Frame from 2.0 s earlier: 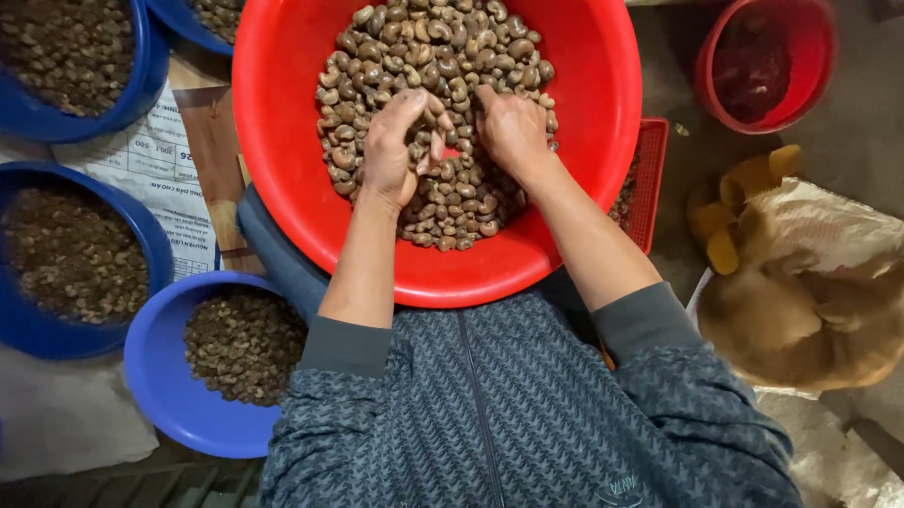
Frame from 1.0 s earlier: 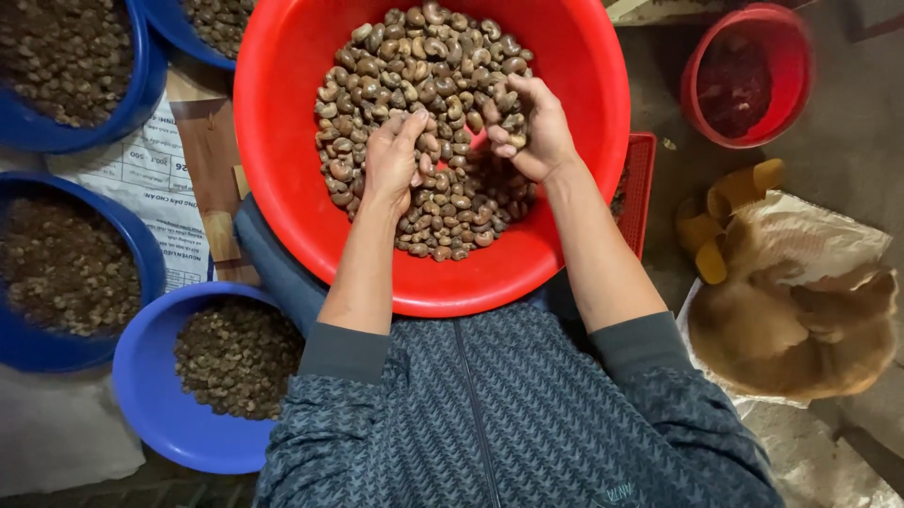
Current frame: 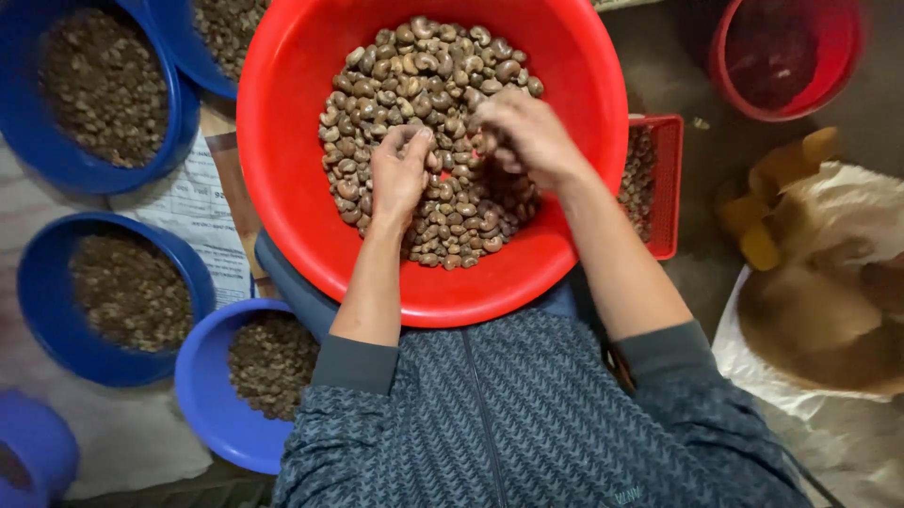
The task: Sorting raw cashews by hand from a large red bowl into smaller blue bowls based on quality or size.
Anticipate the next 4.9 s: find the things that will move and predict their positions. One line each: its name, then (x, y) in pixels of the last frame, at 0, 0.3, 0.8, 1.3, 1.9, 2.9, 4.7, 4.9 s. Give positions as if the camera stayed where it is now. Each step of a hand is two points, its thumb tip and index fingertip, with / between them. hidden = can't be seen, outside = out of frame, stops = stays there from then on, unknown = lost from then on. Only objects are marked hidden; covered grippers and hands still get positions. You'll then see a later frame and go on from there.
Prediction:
handful of raw cashews: (497, 144) (582, 138) (580, 134) hidden hidden (661, 216) hidden hidden
left hand: (426, 135)/(430, 130) (465, 109)/(443, 84) (481, 94)/(460, 84) (402, 139)/(425, 137) (399, 136)/(411, 141) (679, 173)/(674, 167) (512, 136)/(515, 144) (445, 136)/(455, 133)
right hand: (480, 111)/(487, 119) (593, 87)/(577, 99) (586, 87)/(573, 99) (517, 110)/(519, 101) (496, 133)/(506, 111) (690, 166)/(666, 183) (781, 420)/(744, 436) (540, 187)/(521, 154)

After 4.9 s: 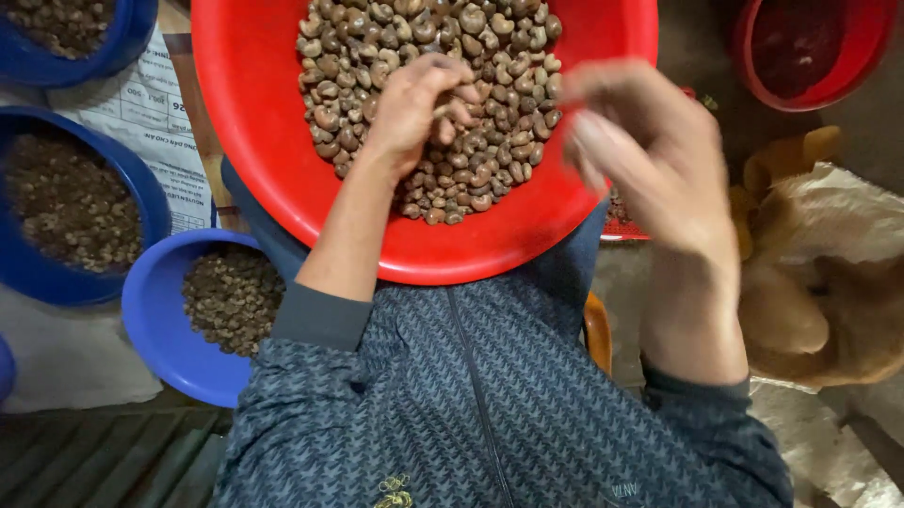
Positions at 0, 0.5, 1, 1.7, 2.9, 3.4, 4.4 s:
left hand: (464, 71)/(475, 71) (425, 89)/(435, 89) (441, 101)/(445, 93) (457, 67)/(464, 59) (455, 75)/(454, 71) (418, 35)/(426, 46) (437, 87)/(435, 61)
right hand: (582, 142)/(567, 100) (497, 57)/(497, 24) (517, 36)/(515, 46) (515, 82)/(521, 67) (498, 25)/(507, 56) (473, 78)/(486, 65) (515, 82)/(517, 89)

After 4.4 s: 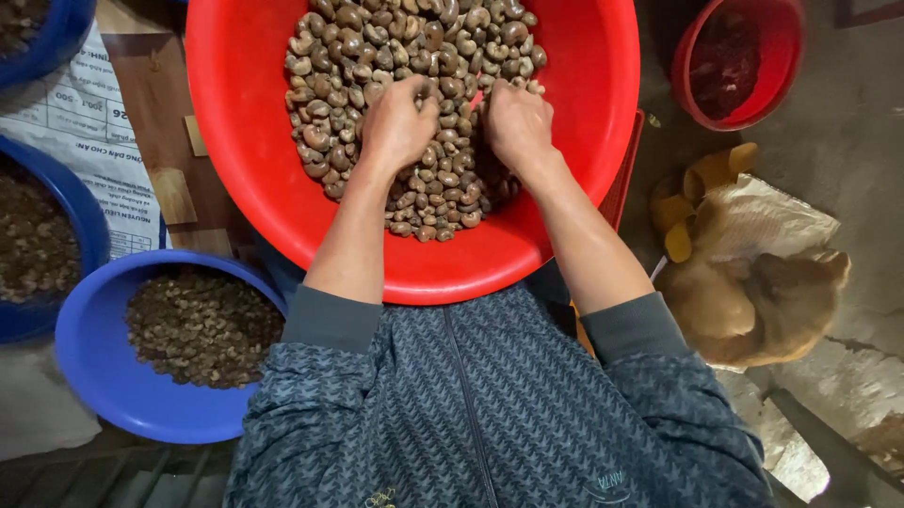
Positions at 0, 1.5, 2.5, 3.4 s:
handful of raw cashews: hidden hidden (575, 102) (651, 182)
left hand: (430, 106)/(426, 81) (385, 40)/(404, 43) (449, 125)/(448, 122) (641, 160)/(628, 162)
right hand: (504, 102)/(506, 109) (454, 122)/(439, 87) (606, 56)/(571, 76) (685, 168)/(666, 167)

